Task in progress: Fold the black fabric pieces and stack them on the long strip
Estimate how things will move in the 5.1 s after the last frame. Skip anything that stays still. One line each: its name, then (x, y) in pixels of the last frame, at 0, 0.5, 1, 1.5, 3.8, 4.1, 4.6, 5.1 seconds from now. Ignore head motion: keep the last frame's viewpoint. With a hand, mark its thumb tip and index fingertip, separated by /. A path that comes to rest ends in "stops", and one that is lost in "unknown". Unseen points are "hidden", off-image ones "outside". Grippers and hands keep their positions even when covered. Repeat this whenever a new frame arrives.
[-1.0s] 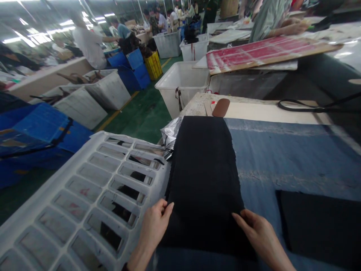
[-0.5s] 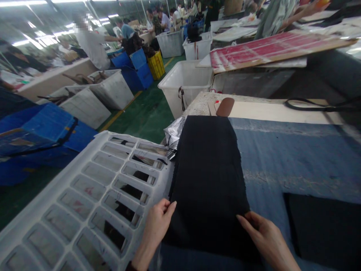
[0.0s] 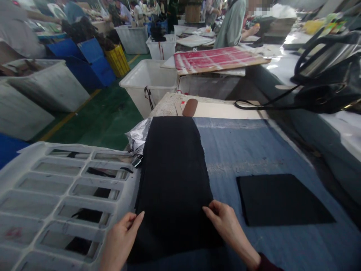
black fabric piece: (174, 184) (175, 184) (175, 176) (175, 176) (175, 176) (175, 176) (175, 176) hidden
black fabric piece: (279, 199) (279, 199) (279, 199) (279, 199) (288, 227) (229, 251) outside (178, 206)
left hand: (144, 214)/(139, 227) (143, 214)/(138, 214) unknown

